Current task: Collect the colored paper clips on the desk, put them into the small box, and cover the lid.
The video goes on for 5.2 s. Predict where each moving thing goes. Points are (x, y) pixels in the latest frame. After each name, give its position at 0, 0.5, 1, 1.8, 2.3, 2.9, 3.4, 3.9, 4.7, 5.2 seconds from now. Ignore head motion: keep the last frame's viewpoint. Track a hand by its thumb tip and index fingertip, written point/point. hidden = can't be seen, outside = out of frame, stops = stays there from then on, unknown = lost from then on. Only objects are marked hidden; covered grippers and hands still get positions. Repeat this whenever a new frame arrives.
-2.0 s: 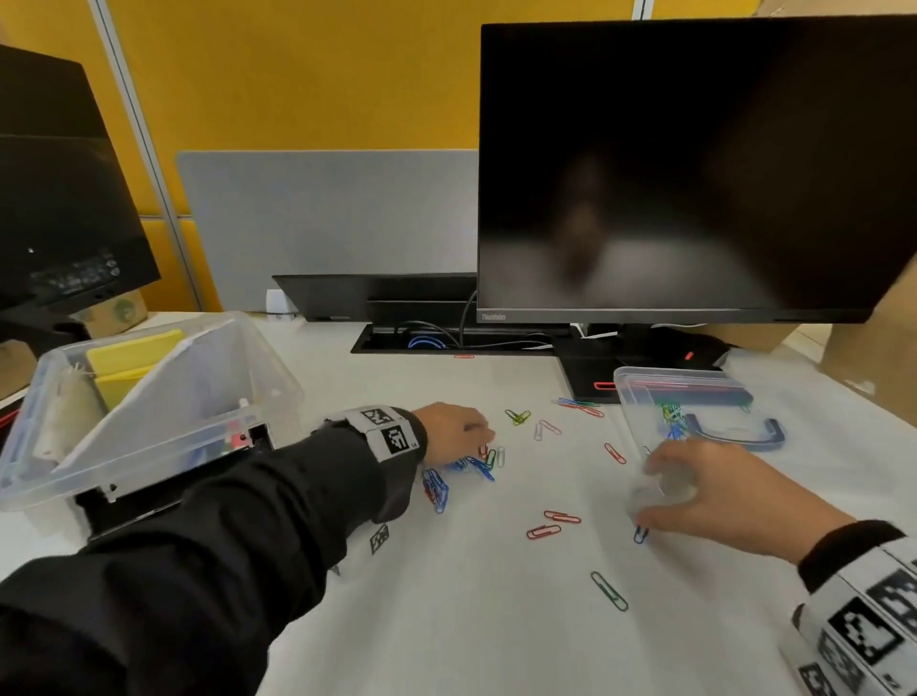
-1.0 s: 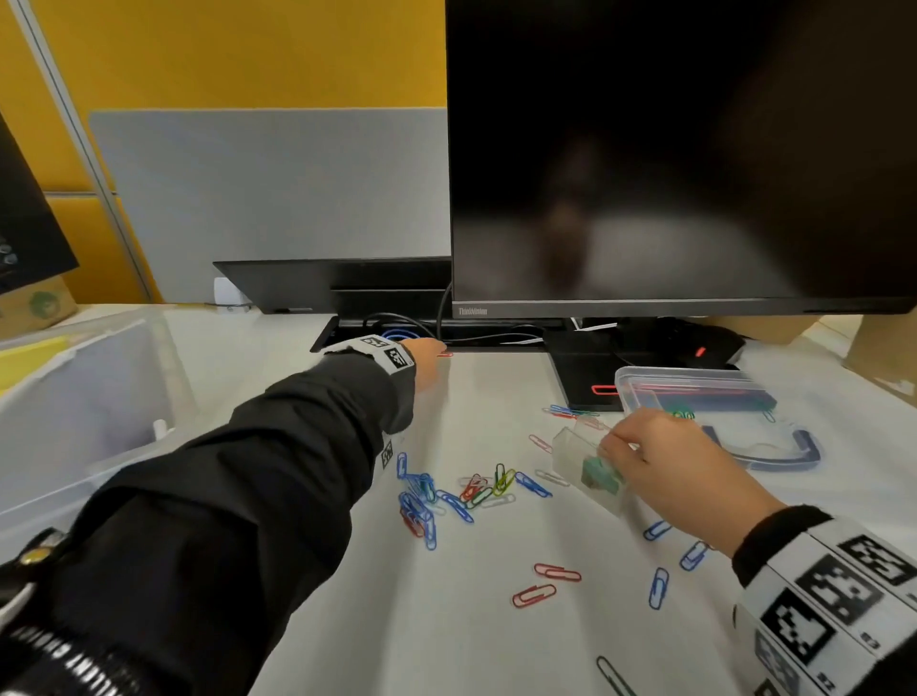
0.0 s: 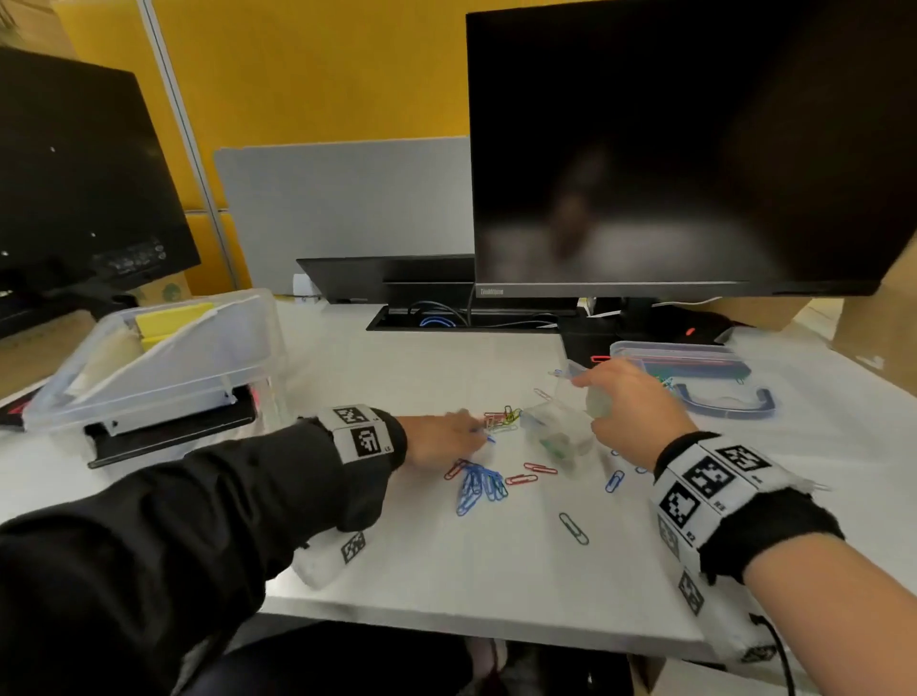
small clear plastic box with hinged lid: (559, 428) (544, 413) (507, 382) (478, 371) (450, 401) (540, 387) (535, 385) (533, 380) (532, 373) (532, 372)
large clear lid with blue handle: (716, 395) (716, 395) (716, 395) (716, 395) (716, 395) (714, 394) (688, 397) (683, 367) (690, 299) (741, 320)
bunch of colored paper clips: (484, 474) (511, 434) stops
left hand: (473, 429)/(467, 425) (547, 378)/(542, 378) (495, 344)/(486, 348) (464, 335)/(457, 344) (418, 391)/(399, 421) (524, 354)/(512, 372) (518, 352)/(508, 369) (516, 348)/(504, 364) (510, 336)/(496, 356) (508, 335)/(493, 356)
right hand: (601, 418)/(570, 374) (572, 390)/(534, 365) (702, 477)/(769, 473) (549, 492)/(554, 480) (535, 445)/(557, 466) (744, 417)/(758, 436) (748, 407)/(759, 427) (756, 340)/(741, 354) (756, 266)/(751, 260) (827, 335)/(823, 297)

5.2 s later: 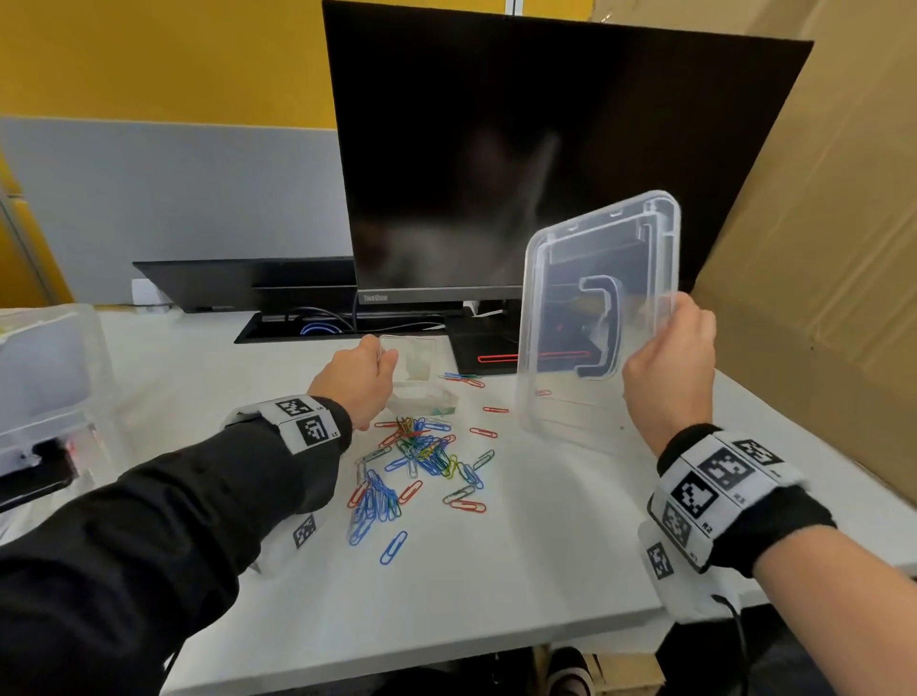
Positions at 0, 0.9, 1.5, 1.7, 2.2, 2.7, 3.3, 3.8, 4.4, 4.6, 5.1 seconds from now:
small clear plastic box with hinged lid: (420, 380) (418, 381) (398, 369) (378, 363) (379, 352) (383, 350) (384, 353) (387, 354) (496, 390) stops
large clear lid with blue handle: (598, 323) (652, 432) (679, 431) stops
bunch of colored paper clips: (405, 469) (405, 469) (405, 469) (405, 469) (405, 469) (405, 469) (405, 469) (405, 469) (412, 463) (412, 479) (413, 494)
left hand: (393, 345)/(380, 367) (394, 346)/(381, 369) (381, 337)/(367, 346) (362, 331)/(349, 340) (362, 319)/(350, 331) (365, 317)/(355, 329) (367, 319)/(360, 328) (365, 326)/(366, 330) (449, 395)/(440, 394) (440, 463)/(448, 436) (412, 481)/(430, 466)
right hand: (660, 335)/(656, 301) (724, 417)/(729, 430) (660, 386)/(658, 389) (545, 376)/(550, 382) (486, 405)/(488, 423) (456, 375)/(455, 372) (494, 356)/(486, 359) (448, 393)/(437, 404) (511, 381)/(495, 363) (522, 379)/(506, 357) (530, 392)/(505, 372)

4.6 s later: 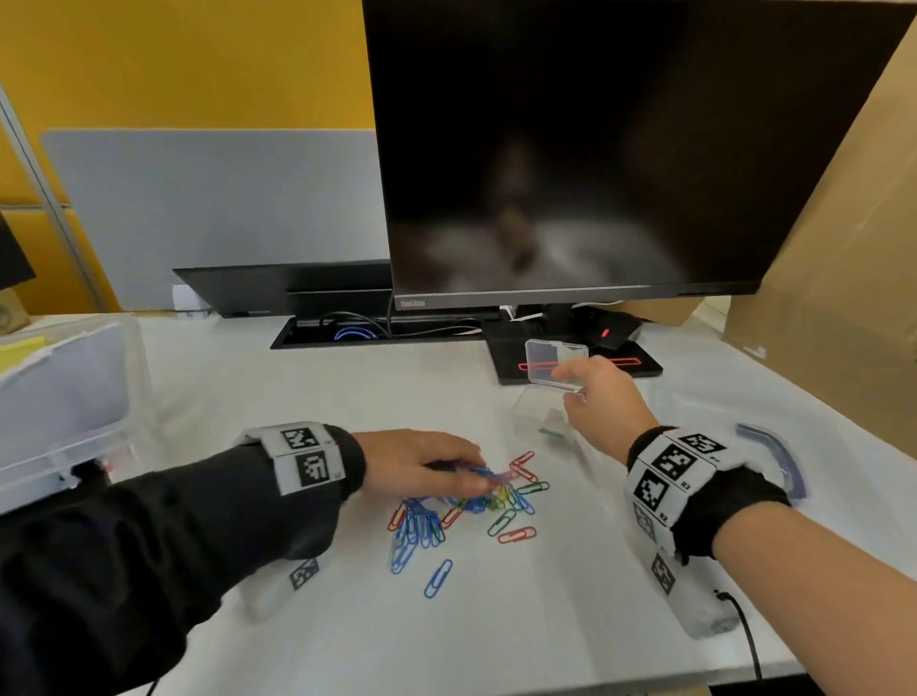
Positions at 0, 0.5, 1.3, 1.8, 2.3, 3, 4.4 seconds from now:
small clear plastic box with hinged lid: (549, 402) (548, 408) (551, 411) (593, 383) (580, 387) (548, 410) (526, 447)
bunch of colored paper clips: (458, 505) (458, 519) (465, 529) (465, 529) (468, 523) (435, 496) (464, 501)
left hand: (487, 486)/(492, 453) (456, 502)/(473, 486) (515, 441)/(512, 429) (541, 461)/(544, 438) (500, 462)/(515, 470) (448, 558)/(477, 455) (489, 432)/(517, 434)
right hand: (572, 391)/(552, 367) (580, 406)/(551, 383) (587, 402)/(563, 380) (614, 388)/(622, 358) (606, 393)/(604, 358) (580, 407)/(567, 374) (547, 430)/(522, 401)

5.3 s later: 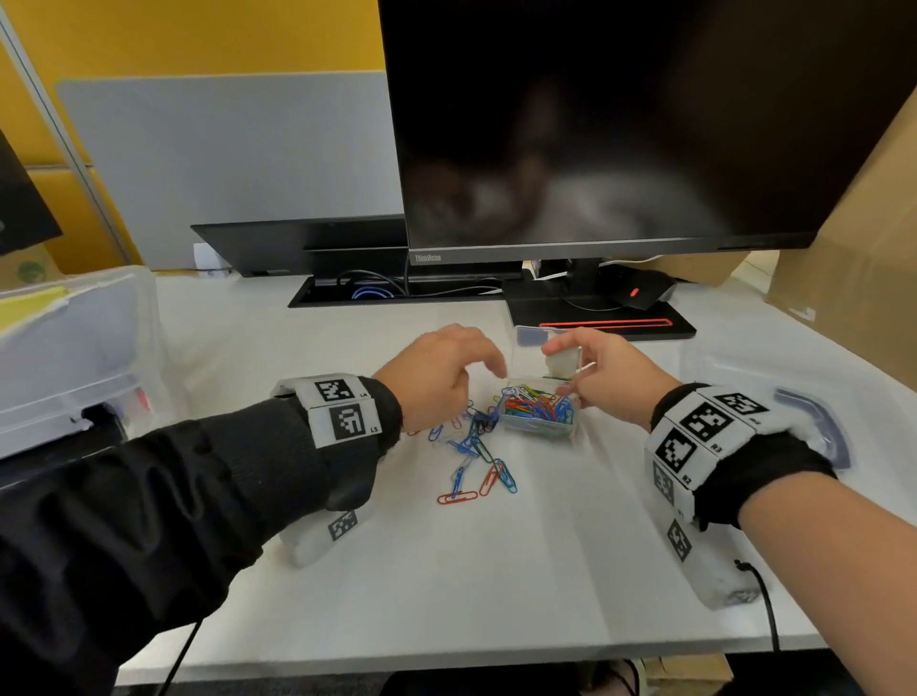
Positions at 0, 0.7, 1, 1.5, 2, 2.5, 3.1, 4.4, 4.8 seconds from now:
small clear plastic box with hinged lid: (540, 402) (554, 412) (559, 417) (558, 413) (547, 403) (538, 407) stops
bunch of colored paper clips: (477, 448) (483, 451) (476, 461) (477, 469) (457, 469) (430, 461) (472, 393) (516, 428) (516, 428)
left hand: (450, 368)/(504, 365) (515, 448)/(512, 408) (492, 431)/(493, 422) (510, 446)/(513, 434) (486, 510)/(515, 476) (446, 516)/(456, 425) (486, 400)/(495, 392) (466, 476)/(473, 451) (442, 475)/(452, 456)
right hand: (557, 388)/(539, 350) (581, 400)/(568, 391) (561, 402)/(558, 396) (575, 403)/(560, 394) (568, 406)/(554, 389) (561, 415)/(546, 388) (561, 418)/(539, 391) (555, 399)/(544, 393) (562, 403)/(543, 392)

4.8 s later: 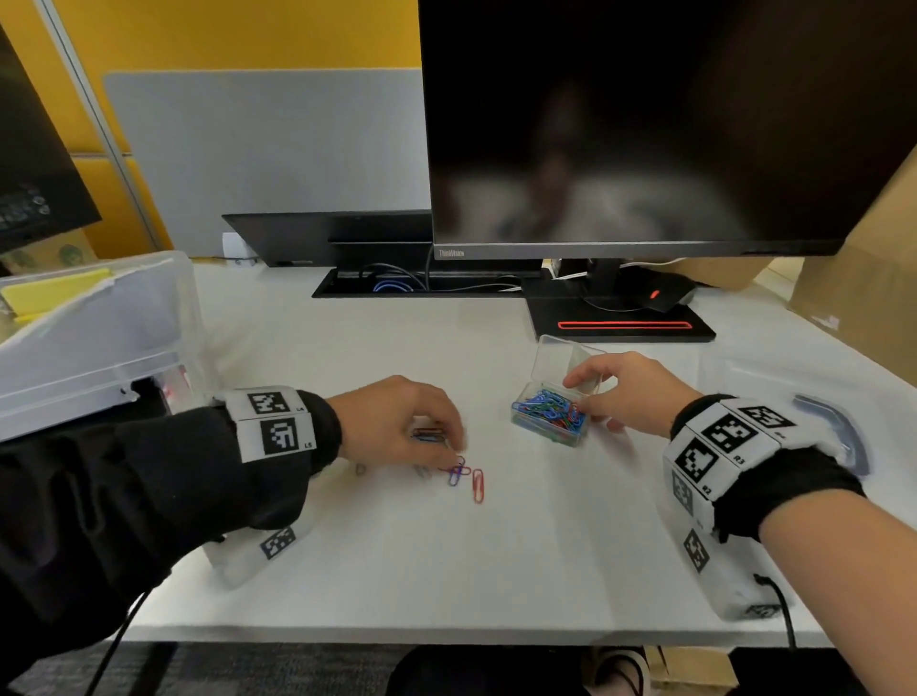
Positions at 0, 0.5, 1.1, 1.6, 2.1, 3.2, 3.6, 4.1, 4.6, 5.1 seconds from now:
small clear plastic box with hinged lid: (552, 406) (546, 411) (525, 414) (529, 414) (534, 417) (520, 404) (522, 409) (520, 411) (517, 420) (510, 414)
left hand: (461, 462)/(470, 445) (438, 475)/(458, 422) (466, 417)/(470, 415) (493, 369)/(519, 370) (436, 430)/(454, 430) (457, 437)/(472, 436) (414, 504)/(437, 477) (413, 479)/(421, 475) (507, 403)/(515, 390) (384, 448)/(371, 438)
right hand: (580, 400)/(561, 388) (570, 405)/(555, 386) (547, 416)/(536, 390) (556, 407)/(539, 389) (543, 410)/(538, 395) (545, 396)/(531, 387) (549, 400)/(532, 389) (542, 402)/(529, 390) (537, 405)/(523, 393) (531, 375)/(542, 392)

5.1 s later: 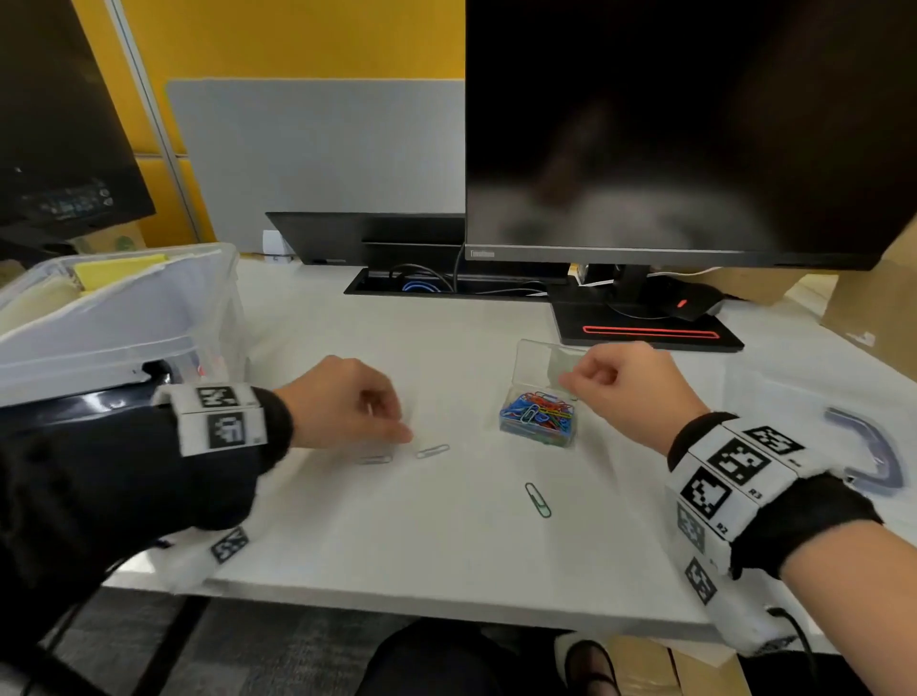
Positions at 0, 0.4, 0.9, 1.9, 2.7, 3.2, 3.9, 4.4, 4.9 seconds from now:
small clear plastic box with hinged lid: (539, 409) (539, 409) (539, 409) (537, 410) (520, 419) (526, 427) (522, 419) stops
bunch of colored paper clips: (539, 415) (539, 415) (539, 415) (539, 415) (539, 415) (522, 437) (515, 421) stops
silver paper clip: (374, 459) (408, 461) (410, 436) hidden hidden hidden hidden hidden hidden
left hand: (411, 433)/(399, 423) (402, 459)/(395, 462) (406, 436)/(403, 439) (448, 444)/(446, 445) (508, 338)/(503, 337) (517, 403)/(502, 401) (517, 437)/(521, 384) (513, 443)/(509, 394) (511, 413)/(514, 392)
right hand: (558, 370)/(567, 388) (534, 502)/(553, 493) (517, 494)/(529, 492) (567, 358)/(566, 356) (533, 354)/(551, 373) (507, 426)/(532, 402) (524, 445)/(515, 392) (509, 430)/(505, 382) (517, 440)/(508, 387)

